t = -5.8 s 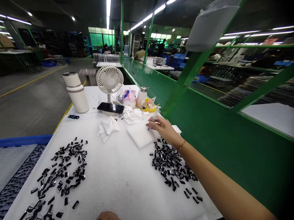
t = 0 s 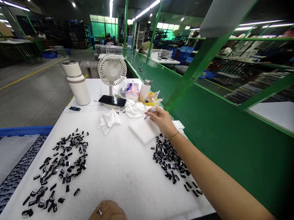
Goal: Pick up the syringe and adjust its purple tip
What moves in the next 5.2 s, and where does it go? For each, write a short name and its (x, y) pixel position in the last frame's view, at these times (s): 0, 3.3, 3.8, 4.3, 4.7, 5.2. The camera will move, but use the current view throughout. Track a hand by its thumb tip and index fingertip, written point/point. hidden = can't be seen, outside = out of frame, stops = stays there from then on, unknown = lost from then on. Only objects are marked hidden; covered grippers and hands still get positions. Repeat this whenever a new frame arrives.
clear syringe with purple tip: (154, 109) (154, 112) (160, 112) (168, 141) (165, 185) (170, 187)
right hand: (148, 112)/(150, 111) (146, 113)/(154, 117) (152, 111)/(154, 113) (162, 139)/(157, 144) (155, 185)/(150, 187) (155, 189)/(154, 190)

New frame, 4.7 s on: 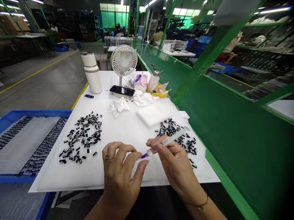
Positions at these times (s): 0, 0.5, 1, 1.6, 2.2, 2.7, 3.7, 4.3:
clear syringe with purple tip: (164, 143) (168, 146) (166, 148) (164, 151) (162, 150) (179, 149) hidden hidden
left hand: (143, 155)/(144, 155) (140, 156)/(144, 161) (139, 158)/(143, 162) (141, 163)/(144, 165) (138, 168)/(139, 179) (143, 183)/(147, 199) outside outside
right hand: (157, 142)/(153, 146) (157, 147)/(156, 150) (156, 147)/(153, 150) (155, 150)/(153, 154) (155, 150)/(153, 153) (174, 146)/(169, 151) unknown

